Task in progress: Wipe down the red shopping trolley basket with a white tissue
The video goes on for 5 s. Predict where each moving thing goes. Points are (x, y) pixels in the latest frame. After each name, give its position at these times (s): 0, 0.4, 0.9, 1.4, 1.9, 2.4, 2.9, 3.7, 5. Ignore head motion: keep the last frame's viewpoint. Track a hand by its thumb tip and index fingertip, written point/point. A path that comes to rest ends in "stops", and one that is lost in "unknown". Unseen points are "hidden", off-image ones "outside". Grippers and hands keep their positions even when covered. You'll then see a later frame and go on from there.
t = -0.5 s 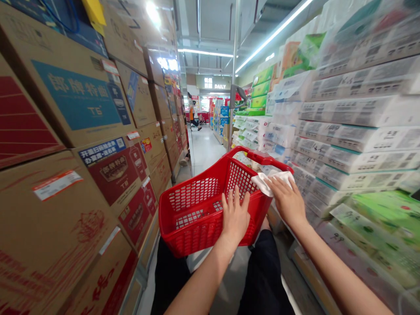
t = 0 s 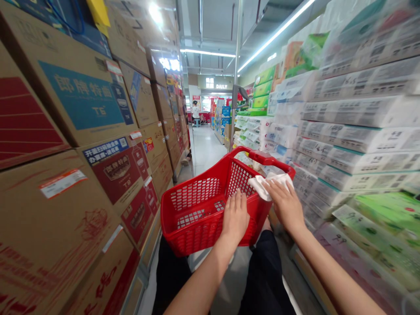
white tissue: (270, 186) (272, 184) (267, 189) (265, 189) (260, 193) (255, 195) (261, 190) (257, 193) (259, 190)
left hand: (244, 211)/(243, 194) (243, 213)/(243, 194) (240, 214)/(240, 193) (239, 213)/(239, 192) (239, 212)/(238, 191) (239, 212)/(239, 189) (239, 212)/(239, 188) (244, 210)/(244, 185) (241, 218)/(243, 197)
right hand: (274, 198)/(263, 183) (277, 197)/(266, 182) (271, 201)/(260, 186) (268, 203)/(257, 188) (265, 206)/(254, 191) (261, 208)/(250, 193) (267, 203)/(255, 189) (260, 203)/(247, 191) (265, 200)/(253, 188)

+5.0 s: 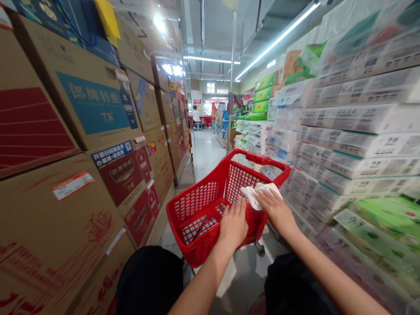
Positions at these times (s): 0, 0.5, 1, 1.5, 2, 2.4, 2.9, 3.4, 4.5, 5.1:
red shopping trolley: (216, 209) (216, 210) (219, 208) (220, 206) (221, 205) (222, 204) (222, 204) (223, 204) (222, 205) (224, 201)
white tissue: (261, 194) (256, 199) (259, 193) (260, 193) (263, 190) (262, 191) (265, 190) (265, 190) (255, 198) (243, 205)
left hand: (243, 222)/(245, 200) (244, 224)/(246, 202) (243, 222)/(246, 200) (235, 229)/(245, 208) (238, 233)/(243, 207) (239, 234)/(245, 207) (238, 232)/(244, 207) (238, 232)/(245, 207) (242, 231)/(248, 206) (228, 236)/(235, 211)
right hand: (267, 204)/(255, 192) (263, 210)/(250, 198) (264, 204)/(253, 192) (266, 202)/(254, 191) (266, 201)/(255, 189) (267, 202)/(256, 191) (268, 200)/(258, 189) (268, 201)/(257, 188) (262, 207)/(251, 195) (253, 213)/(242, 201)

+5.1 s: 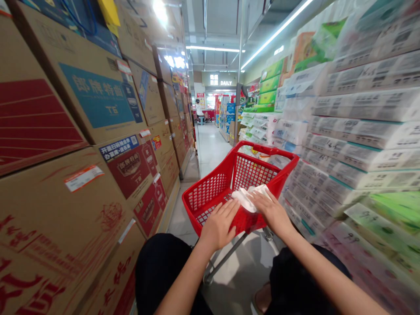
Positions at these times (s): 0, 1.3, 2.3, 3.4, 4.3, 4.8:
white tissue: (250, 197) (268, 187) (262, 195) (270, 185) (245, 202) (245, 200)
left hand: (235, 227)/(242, 203) (234, 230)/(240, 207) (238, 230)/(241, 207) (237, 229)/(241, 205) (239, 232)/(244, 207) (233, 219)/(232, 198)
right hand: (261, 206)/(249, 193) (270, 197)/(259, 185) (265, 204)/(253, 190) (273, 194)/(263, 179) (245, 217)/(239, 204) (245, 210)/(237, 197)

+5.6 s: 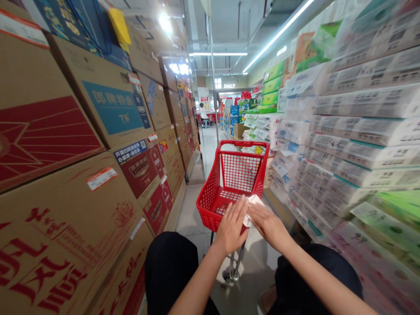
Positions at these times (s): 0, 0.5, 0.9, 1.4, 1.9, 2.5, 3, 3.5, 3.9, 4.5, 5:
white tissue: (252, 207) (257, 209) (263, 213) (262, 213) (265, 212) (263, 213) (277, 212) (282, 209) (267, 213) (279, 213) (283, 211)
left hand: (244, 226)/(245, 201) (239, 225)/(240, 201) (246, 233)/(248, 205) (241, 234)/(245, 208) (238, 235)/(243, 210) (241, 237)/(244, 211) (248, 244)/(252, 217) (246, 226)/(245, 203) (248, 222)/(249, 202) (257, 229)/(261, 206) (253, 221)/(261, 199)
right hand: (252, 220)/(242, 209) (258, 224)/(246, 210) (259, 227)/(250, 210) (259, 226)/(251, 210) (262, 226)/(254, 210) (260, 227)/(252, 211) (270, 226)/(265, 209) (277, 221)/(273, 205) (266, 228)/(260, 212) (273, 227)/(269, 211) (275, 220)/(271, 204)

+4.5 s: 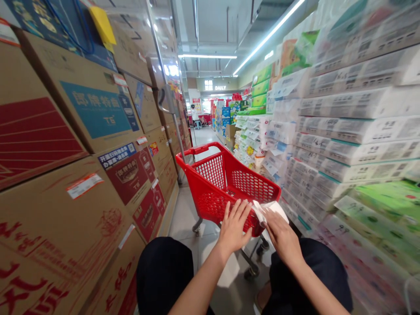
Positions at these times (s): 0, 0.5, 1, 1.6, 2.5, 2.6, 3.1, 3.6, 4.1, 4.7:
red shopping trolley: (231, 191) (231, 190) (232, 192) (233, 193) (238, 193) stops
white tissue: (270, 212) (275, 209) (282, 210) (279, 210) (270, 207) (280, 211) (270, 207) (257, 203) stops
left hand: (250, 228)/(253, 205) (246, 221)/(253, 199) (245, 221)/(251, 197) (243, 221)/(251, 197) (239, 219)/(248, 196) (240, 219)/(249, 196) (237, 217)/(243, 195) (233, 215)/(237, 191) (235, 217)/(240, 192) (257, 221)/(261, 200)
right hand: (265, 226)/(261, 210) (267, 218)/(263, 203) (275, 221)/(271, 204) (275, 223)/(269, 205) (270, 219)/(261, 204) (277, 223)/(269, 206) (269, 220)/(259, 204) (258, 215)/(248, 200) (250, 212)/(241, 197) (267, 217)/(270, 199)

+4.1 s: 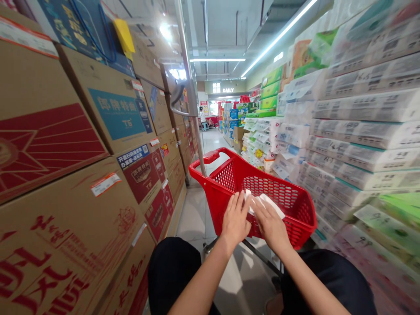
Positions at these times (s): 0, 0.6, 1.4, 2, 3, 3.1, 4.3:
white tissue: (264, 205) (267, 207) (254, 199) (257, 199) (242, 195) (244, 197) (218, 181)
left hand: (246, 221)/(251, 196) (270, 226)/(274, 204) (265, 221)/(272, 202) (262, 218)/(273, 201) (250, 209)/(260, 198) (253, 210)/(261, 198) (226, 191)/(231, 183)
right hand: (261, 217)/(252, 201) (280, 223)/(284, 204) (282, 224)/(282, 205) (285, 227)/(286, 205) (278, 227)/(286, 205) (272, 225)/(282, 203) unknown

